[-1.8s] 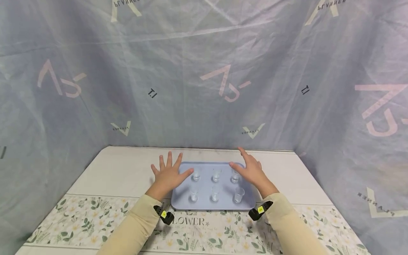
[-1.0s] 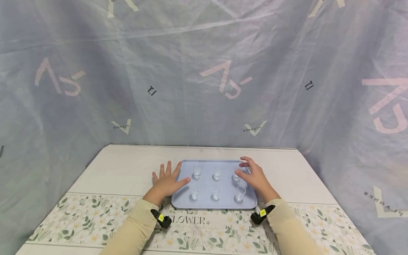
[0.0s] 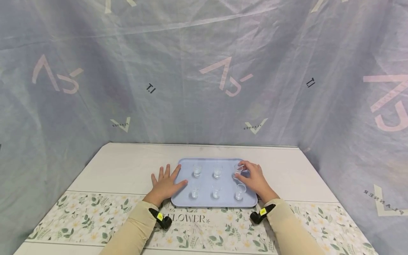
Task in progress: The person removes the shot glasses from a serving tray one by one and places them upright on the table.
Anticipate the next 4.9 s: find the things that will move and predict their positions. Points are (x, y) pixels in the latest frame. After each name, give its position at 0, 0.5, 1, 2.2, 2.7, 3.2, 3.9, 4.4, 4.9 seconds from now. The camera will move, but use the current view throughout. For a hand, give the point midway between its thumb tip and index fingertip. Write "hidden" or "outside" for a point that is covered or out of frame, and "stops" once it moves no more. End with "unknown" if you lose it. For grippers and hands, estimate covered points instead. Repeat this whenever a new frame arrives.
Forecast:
clear shot glass: (238, 171) (238, 171) (246, 170) (287, 170) (293, 170) stops
right hand: (237, 171) (238, 170) (244, 168) (288, 168) (294, 168) (294, 168) (282, 159) (259, 167) (244, 181)

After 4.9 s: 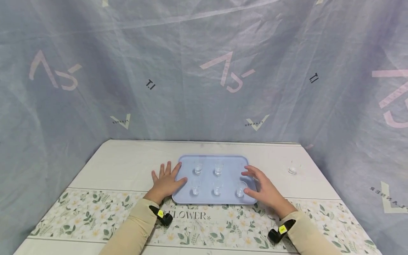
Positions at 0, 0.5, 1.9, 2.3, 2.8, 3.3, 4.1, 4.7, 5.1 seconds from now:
clear shot glass: (240, 191) (241, 190) (242, 188) (244, 185) (254, 175) (261, 166) (270, 164) stops
right hand: (245, 179) (241, 185) (241, 188) (243, 184) (252, 172) (261, 163) (270, 162) (270, 166) (268, 165)

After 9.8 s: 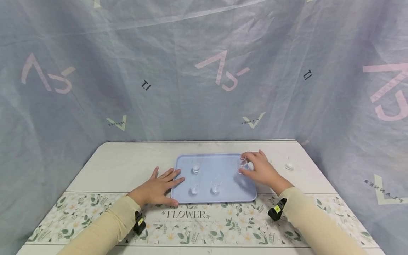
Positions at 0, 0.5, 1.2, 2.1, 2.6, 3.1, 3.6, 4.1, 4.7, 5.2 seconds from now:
clear shot glass: (243, 165) (260, 166) (287, 168) (301, 176) stops
right hand: (241, 165) (259, 166) (287, 168) (301, 175) (300, 176) (300, 170) (285, 161) (260, 161) (240, 167) (228, 176)

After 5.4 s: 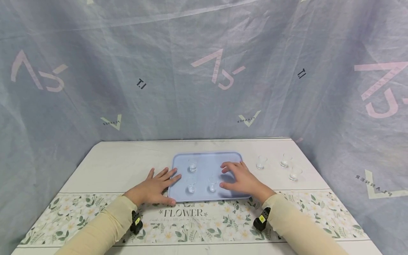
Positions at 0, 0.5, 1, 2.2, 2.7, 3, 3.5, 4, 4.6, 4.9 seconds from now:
clear shot glass: (212, 186) (212, 186) (214, 184) (215, 182) (228, 177) (236, 175) (249, 172) (262, 171) (268, 174) (269, 174)
right hand: (221, 176) (214, 181) (212, 183) (212, 183) (226, 175) (234, 174) (248, 170) (261, 170) (267, 171) (267, 173)

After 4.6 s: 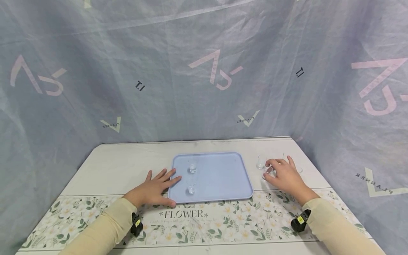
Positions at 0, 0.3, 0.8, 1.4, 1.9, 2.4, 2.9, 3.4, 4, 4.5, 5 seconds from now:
clear shot glass: (193, 166) (193, 166) (193, 166) (193, 166) (193, 166) (193, 166) (193, 166) (193, 165) (202, 165) (222, 166) (242, 171)
right hand: (267, 171) (267, 173) (268, 173) (257, 158) (220, 158) (200, 161) (194, 164) (193, 165) (201, 163) (221, 164) (241, 169)

